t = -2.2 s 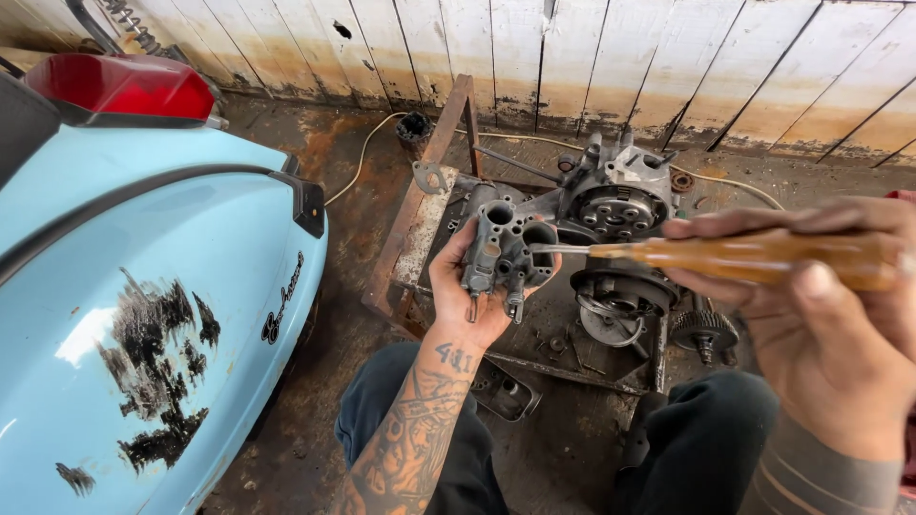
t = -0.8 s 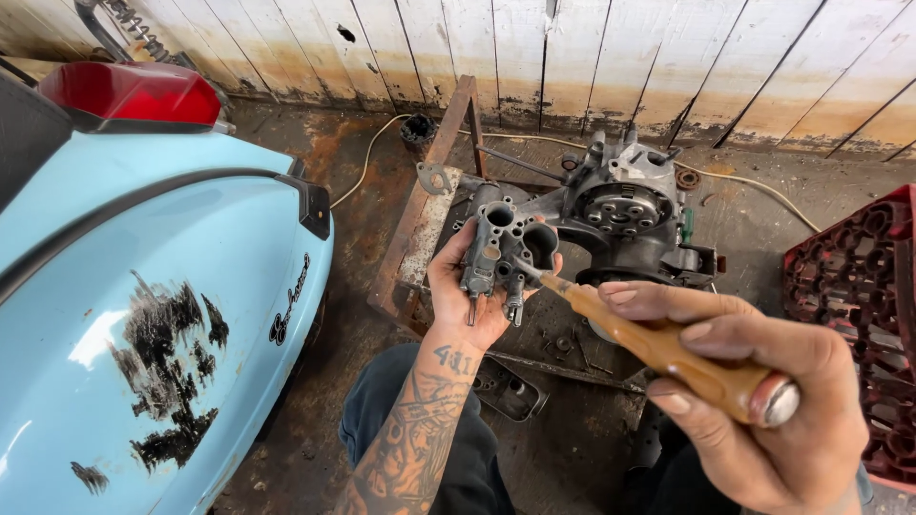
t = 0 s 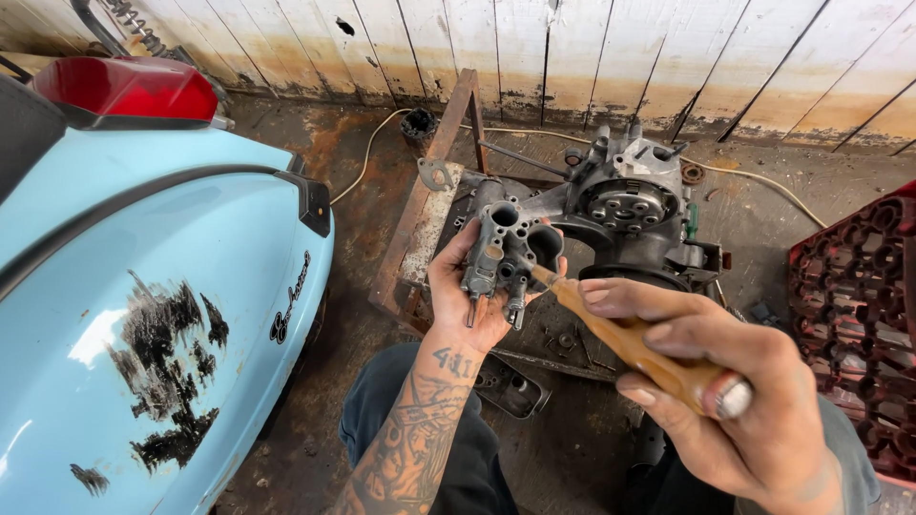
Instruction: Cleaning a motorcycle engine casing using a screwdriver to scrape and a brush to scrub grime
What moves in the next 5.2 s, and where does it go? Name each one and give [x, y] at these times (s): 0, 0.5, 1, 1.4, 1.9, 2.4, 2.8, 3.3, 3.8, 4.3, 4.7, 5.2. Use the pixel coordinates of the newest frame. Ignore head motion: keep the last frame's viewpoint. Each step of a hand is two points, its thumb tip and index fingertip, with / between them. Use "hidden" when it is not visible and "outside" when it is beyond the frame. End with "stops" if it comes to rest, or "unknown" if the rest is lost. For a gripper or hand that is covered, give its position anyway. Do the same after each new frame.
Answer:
grey metal carburetor body: [510, 253] [510, 253] [514, 254] [508, 249] [484, 244] [479, 244] [459, 250] [462, 333] [424, 352] [478, 359] [573, 376] [591, 446]
screwdriver with amber handle: [637, 340] [622, 341] [631, 333] [599, 325] [666, 298] [656, 313] [734, 295] [670, 342] [576, 422] [576, 407] [582, 418] [582, 418]
left hand: [475, 222]/[512, 209] [477, 226]/[514, 212] [479, 224]/[517, 216] [471, 225]/[500, 215] [437, 225]/[477, 194] [432, 230]/[454, 187] [407, 226]/[455, 189] [445, 340]/[454, 310] [397, 350]/[414, 336] [462, 360]/[467, 332] [571, 362]/[576, 349] [594, 423]/[595, 437]
right hand: [629, 400]/[677, 347] [620, 400]/[656, 352] [623, 387]/[668, 339] [587, 369]/[628, 322] [682, 335]/[730, 282] [670, 356]/[726, 301] [892, 321]/[859, 253] [661, 349]/[663, 327] [571, 481]/[572, 478] [565, 450]/[553, 425] [597, 367]/[567, 368] [588, 404]/[567, 419]

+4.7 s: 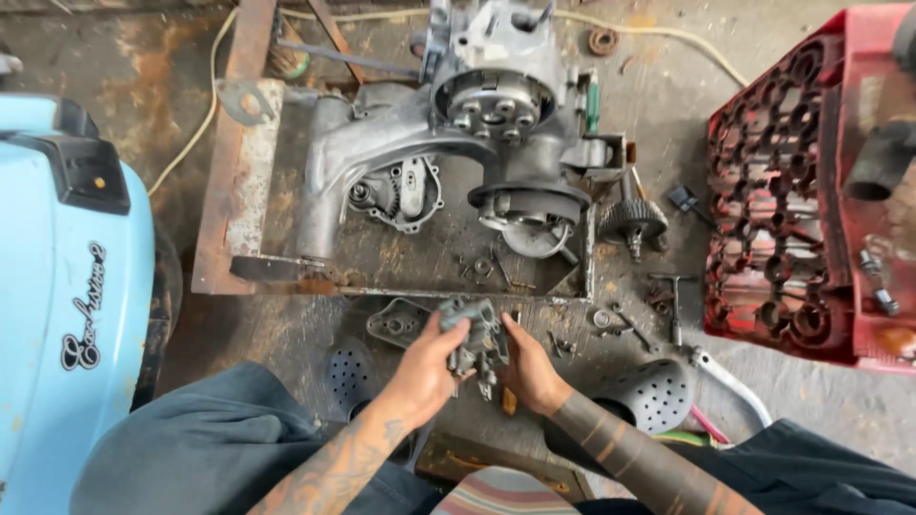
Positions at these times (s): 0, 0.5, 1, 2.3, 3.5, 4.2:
grey metal carburetor body: [474, 338] [506, 402] [546, 404] [529, 362] [538, 375] [538, 375]
box-shaped aluminium casing: [399, 323] [399, 323] [399, 323] [399, 323] [401, 392] [372, 418]
left hand: [465, 325]/[474, 306] [506, 379]/[512, 390] [457, 416]/[444, 399] [434, 430]/[427, 402] [363, 384]/[397, 359] [318, 407]/[362, 371]
right hand: [505, 317]/[475, 324] [503, 355]/[485, 375] [545, 368]/[544, 378] [518, 359]/[526, 333] [444, 402]/[439, 381] [430, 455]/[429, 414]

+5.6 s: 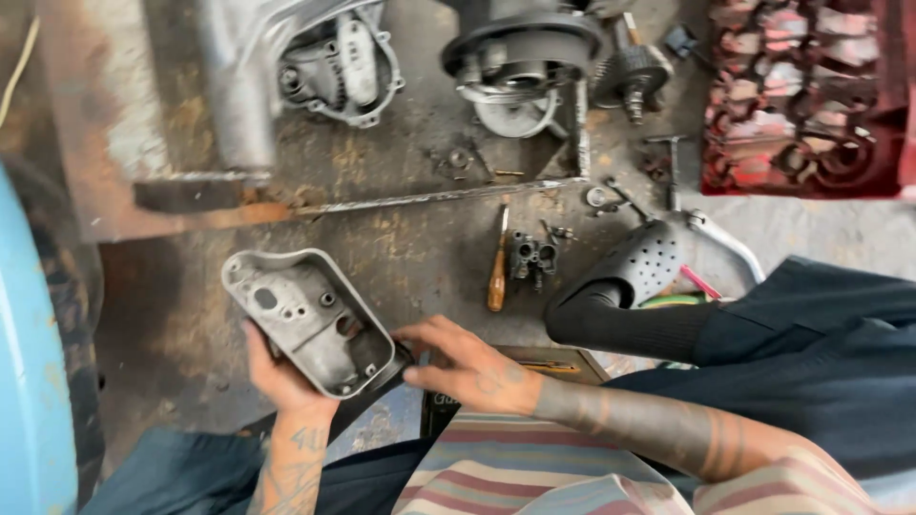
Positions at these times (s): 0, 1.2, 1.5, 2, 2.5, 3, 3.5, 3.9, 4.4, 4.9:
box-shaped aluminium casing: [309, 320] hidden hidden hidden [147, 239] [268, 60] [275, 110] [235, 88] [238, 81] [272, 94]
red toothbrush: [700, 282] [700, 282] [700, 282] [661, 209] [710, 249] outside hidden outside [171, 11] outside
right hand: [406, 375]/[394, 332] outside [794, 355]/[787, 354] [671, 228]/[683, 224] [705, 258]/[716, 246] outside unknown

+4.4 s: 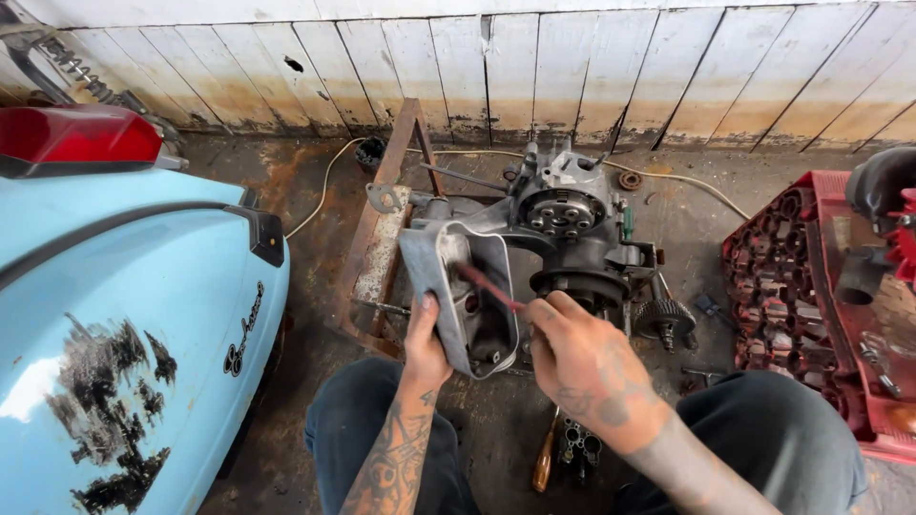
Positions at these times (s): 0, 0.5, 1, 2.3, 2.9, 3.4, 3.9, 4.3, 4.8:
box-shaped aluminium casing: [464, 298] [475, 305] [438, 295] [408, 304] [419, 312] [426, 307] [432, 301] [451, 302] [429, 303]
red toothbrush: [497, 292] [470, 276] [441, 327] [417, 348] [446, 333] [445, 324] [456, 326] [491, 294] [479, 314]
left hand: [428, 299]/[447, 272] [428, 307]/[459, 287] [397, 296]/[419, 264] [361, 328]/[380, 290] [372, 328]/[400, 293] [379, 317]/[399, 285] [392, 309]/[417, 292] [431, 306]/[436, 272] [391, 316]/[405, 282]
right hand: [544, 340]/[527, 320] [511, 339]/[496, 298] [488, 383]/[477, 357] [474, 403]/[450, 361] [498, 376]/[479, 344] [496, 368]/[474, 332] [507, 370]/[483, 340] [539, 337]/[512, 302] [527, 370]/[503, 329]

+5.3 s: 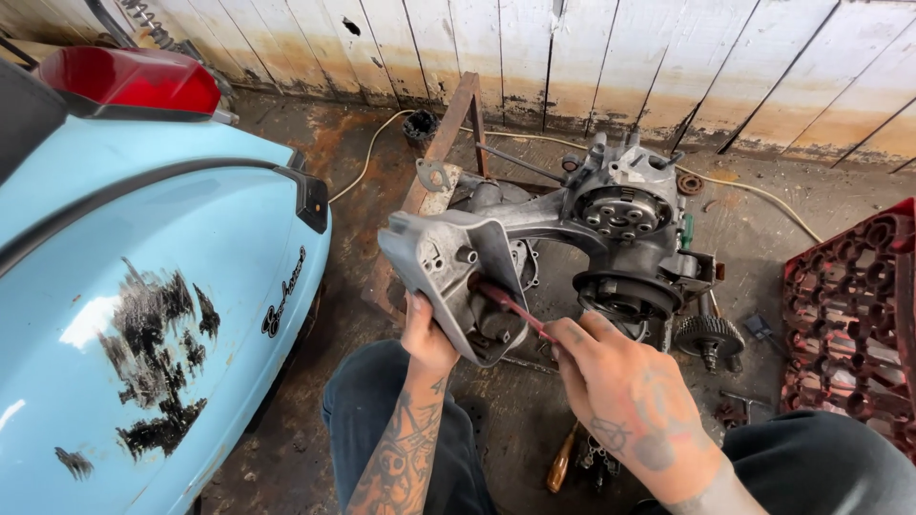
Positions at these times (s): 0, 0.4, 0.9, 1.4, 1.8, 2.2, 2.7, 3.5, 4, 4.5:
box-shaped aluminium casing: [461, 286] [476, 294] [496, 300] [510, 305] [498, 295] [510, 295] [524, 322] [525, 326] [527, 323] [536, 319]
red toothbrush: [517, 309] [500, 288] [486, 310] [522, 273] [522, 278] [523, 282] [529, 321] [540, 289] [531, 277] [526, 314]
left hand: [419, 297]/[437, 260] [417, 281]/[452, 242] [440, 282]/[484, 263] [463, 290]/[506, 271] [448, 285]/[486, 263] [464, 286]/[508, 278] [469, 288]/[526, 299] [484, 306]/[526, 292] [478, 303]/[522, 289] [488, 309]/[523, 305]
right hand: [568, 354]/[555, 327] [567, 360]/[537, 317] [534, 386]/[518, 338] [567, 358]/[553, 300] [571, 357]/[555, 302] [576, 349]/[559, 304] [570, 373]/[548, 334] [595, 370]/[568, 314] [579, 351]/[560, 295] [552, 370]/[540, 328]

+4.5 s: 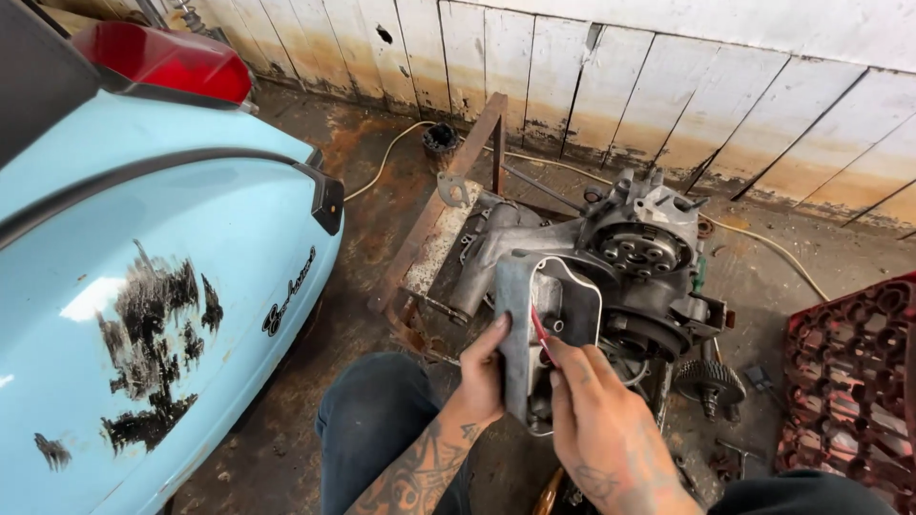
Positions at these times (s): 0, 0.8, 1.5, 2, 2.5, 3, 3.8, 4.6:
box-shaped aluminium casing: [545, 336] [472, 316] [507, 332] [497, 332] [515, 337] [490, 325] [471, 315] [499, 325]
red toothbrush: [541, 330] [532, 314] [543, 312] [525, 332] [504, 317] [488, 360] [484, 367] [482, 336]
left hand: [498, 321]/[533, 321] [423, 317]/[451, 281] [457, 321]/[492, 303] [440, 312]/[486, 292] [456, 314]/[507, 309] [427, 301]/[477, 282] [418, 322]/[445, 281] [437, 313]/[483, 279]
right hand: [563, 391]/[554, 347] [590, 406]/[563, 346] [590, 394]/[573, 336] [573, 432]/[553, 363] [545, 412]/[534, 352] [551, 449]/[525, 394] [548, 447]/[509, 381] [540, 431]/[514, 368]

